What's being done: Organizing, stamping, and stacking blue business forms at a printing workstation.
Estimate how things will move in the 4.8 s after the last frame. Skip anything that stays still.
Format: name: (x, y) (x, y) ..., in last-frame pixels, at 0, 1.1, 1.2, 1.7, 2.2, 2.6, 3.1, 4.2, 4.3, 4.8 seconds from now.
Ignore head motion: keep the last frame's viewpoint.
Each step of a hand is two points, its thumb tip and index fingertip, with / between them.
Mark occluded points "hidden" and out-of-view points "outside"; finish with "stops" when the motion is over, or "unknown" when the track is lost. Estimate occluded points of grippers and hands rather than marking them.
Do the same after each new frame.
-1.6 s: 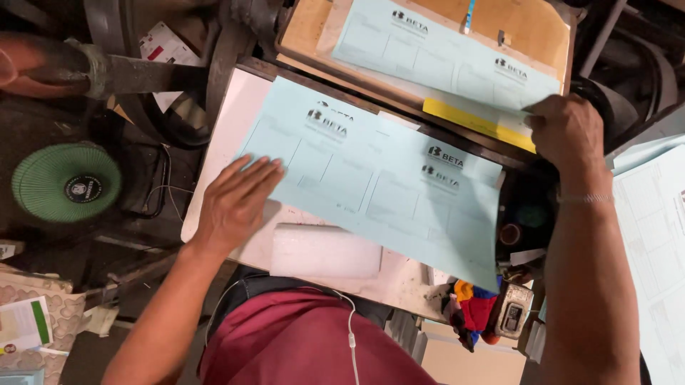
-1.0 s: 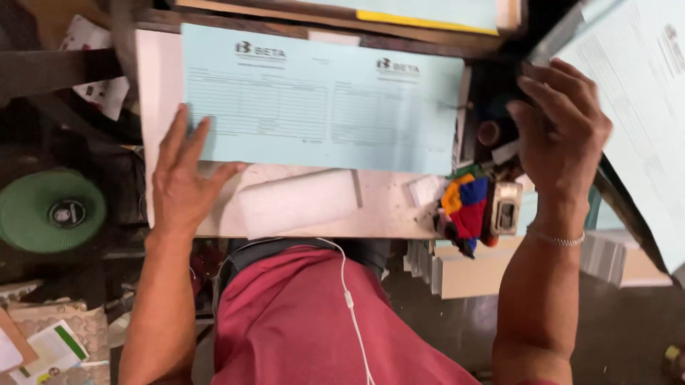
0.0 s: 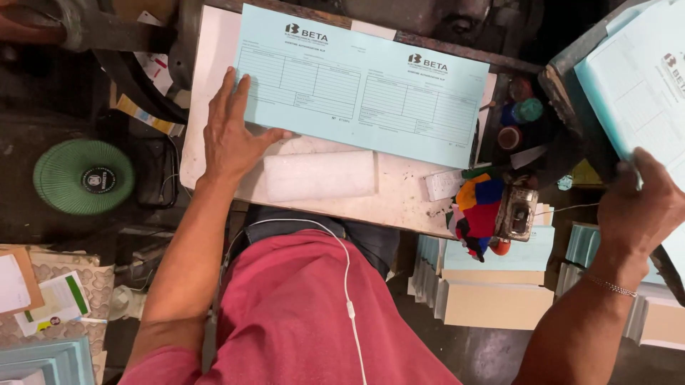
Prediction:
blue BETA form sheet: hidden hidden hidden outside (356, 67) (353, 85) (348, 76) (341, 89) stops
blue BETA form sheet: (648, 96) (568, 157) (554, 140) (514, 90) outside outside outside stops
blue BETA form sheet: hidden (674, 138) (674, 138) (674, 138) (674, 138) (674, 138) (674, 138) (649, 165) (643, 159) (565, 161)
left hand: (288, 139)/(244, 79) (470, 117)/(476, 120) (434, 93)/(442, 101) outside (246, 82)/(266, 63) (272, 144)/(262, 91) (273, 141)/(247, 89) (292, 103)/(267, 57) (342, 110)/(329, 63) (474, 122)/(478, 127)
right hand: (618, 179)/(635, 165) (578, 219)/(570, 212) (600, 244)/(586, 237) (597, 171)/(584, 169) (541, 39)/(539, 38) (515, 9)/(516, 1) (501, 92)/(514, 59) (608, 187)/(616, 172) (594, 183)/(595, 172) (583, 226)/(575, 217)

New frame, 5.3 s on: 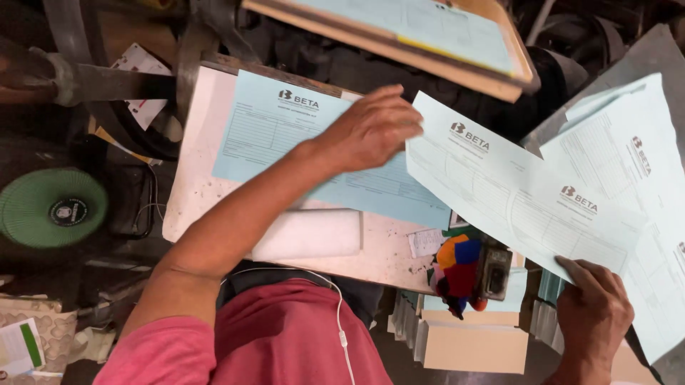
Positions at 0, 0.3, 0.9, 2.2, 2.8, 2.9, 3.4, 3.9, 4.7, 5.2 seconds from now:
blue BETA form sheet: (412, 24) (402, 46) (349, 164) (358, 153) (358, 153) (358, 153) (358, 153) (358, 153) hidden hidden
blue BETA form sheet: (519, 192) (482, 136) (410, 33) hidden hidden hidden hidden (400, 61) (353, 156) (353, 156)
left hand: (403, 131)/(420, 127) (346, 85)/(338, 33) (269, 195)/(267, 156) (265, 186)/(221, 123) (245, 162)/(239, 140) (240, 160)/(236, 132) (350, 98)/(346, 47) (313, 58)/(333, 53) (7, 129)/outside unknown
right hand: (585, 283)/(561, 269) (564, 205)/(545, 199) (486, 80)/(486, 72) (394, 259)/(401, 249) (398, 259)/(404, 253) (397, 262)/(404, 256) (394, 262)/(397, 257) (399, 257)/(405, 251) (405, 251)/(410, 246) (403, 251)/(406, 244)

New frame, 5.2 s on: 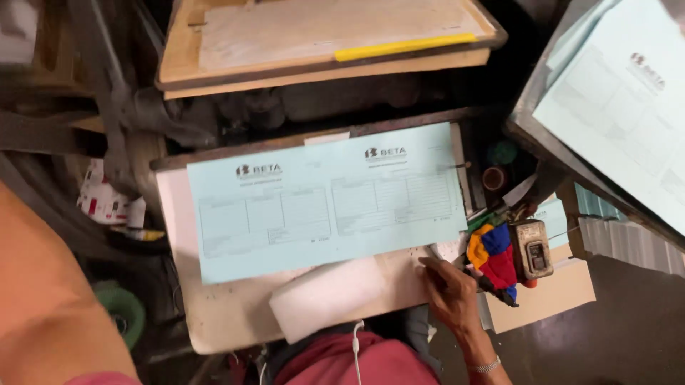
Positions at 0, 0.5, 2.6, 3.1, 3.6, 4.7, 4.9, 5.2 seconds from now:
white foam block: (327, 296) (327, 296) (327, 296) (327, 296) (329, 311) (320, 316) stops
right hand: (424, 270)/(425, 262) (413, 268)/(418, 260) (407, 303)/(410, 281) (372, 314)/(379, 281) (369, 310)/(369, 285) (348, 314)/(352, 286) (346, 311)/(347, 287) (345, 314)/(346, 285)

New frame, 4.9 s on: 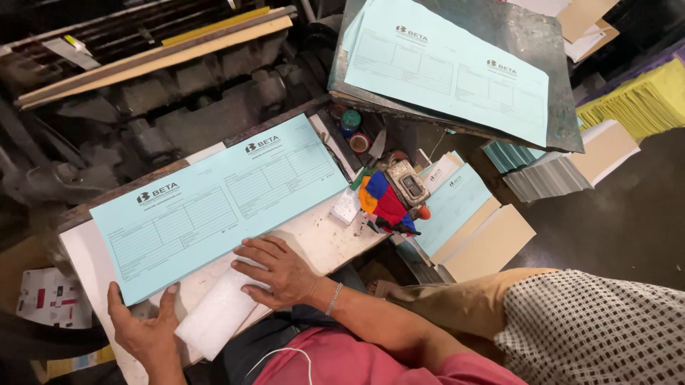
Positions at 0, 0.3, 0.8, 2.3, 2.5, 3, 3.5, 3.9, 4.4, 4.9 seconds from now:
stack of blue forms: (219, 207) (219, 207) (219, 207) (219, 207) (219, 207) (219, 207) (219, 207) (219, 207) (227, 194) (224, 198)
white foam block: (222, 310) (221, 309) (221, 308) (228, 301) (230, 301) (229, 293) (236, 255) (230, 259) (248, 263) (248, 263)
left hand: (176, 288)/(113, 288) (177, 289)/(112, 291) (176, 290)/(112, 291) (175, 283)/(123, 279) (179, 287)/(127, 281) (177, 276)/(119, 274) (183, 270)/(123, 262) (172, 286)/(134, 257) (141, 246)/(167, 252) (129, 232)/(157, 234)
right hand: (245, 290)/(234, 264) (243, 291)/(229, 261) (241, 291)/(229, 259) (249, 284)/(238, 253) (252, 289)/(240, 256) (256, 299)/(241, 271) (265, 265)/(255, 232) (262, 273)/(255, 245) (337, 347)/(354, 323) (251, 316)/(243, 280)

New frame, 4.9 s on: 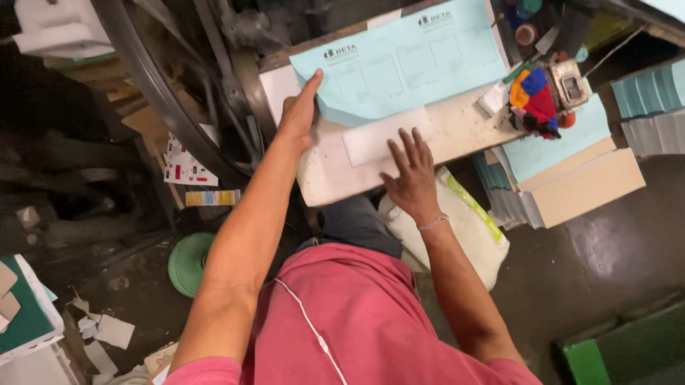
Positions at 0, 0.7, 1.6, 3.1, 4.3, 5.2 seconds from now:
stack of blue forms: (401, 62) (383, 61) (355, 98) (366, 82) (426, 226) (393, 142)
white foam block: (385, 137) (395, 146) (380, 165) (380, 165) hidden hidden
left hand: (319, 73)/(321, 90) (300, 75)/(311, 79) (283, 127)/(290, 128) (287, 100)/(285, 100) (334, 196)/(330, 177) (309, 120)/(310, 101)
right hand: (384, 175)/(392, 141) (371, 157)/(379, 146) (482, 77)/(462, 87) (454, 55)/(459, 70) (503, 261)/(499, 256) unknown

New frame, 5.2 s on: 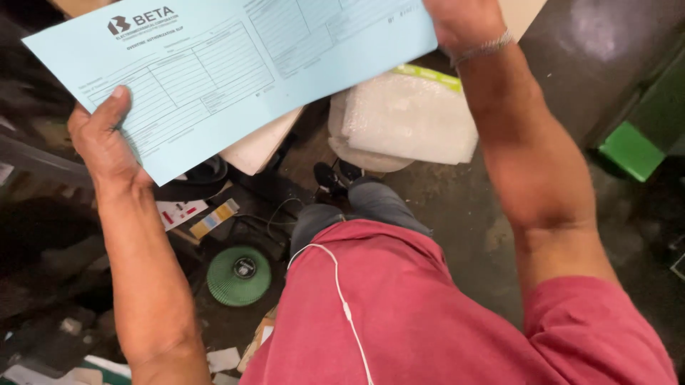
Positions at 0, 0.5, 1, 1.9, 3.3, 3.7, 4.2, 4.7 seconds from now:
stack of blue forms: (246, 53) (348, 87) (442, 119) outside outside outside outside outside

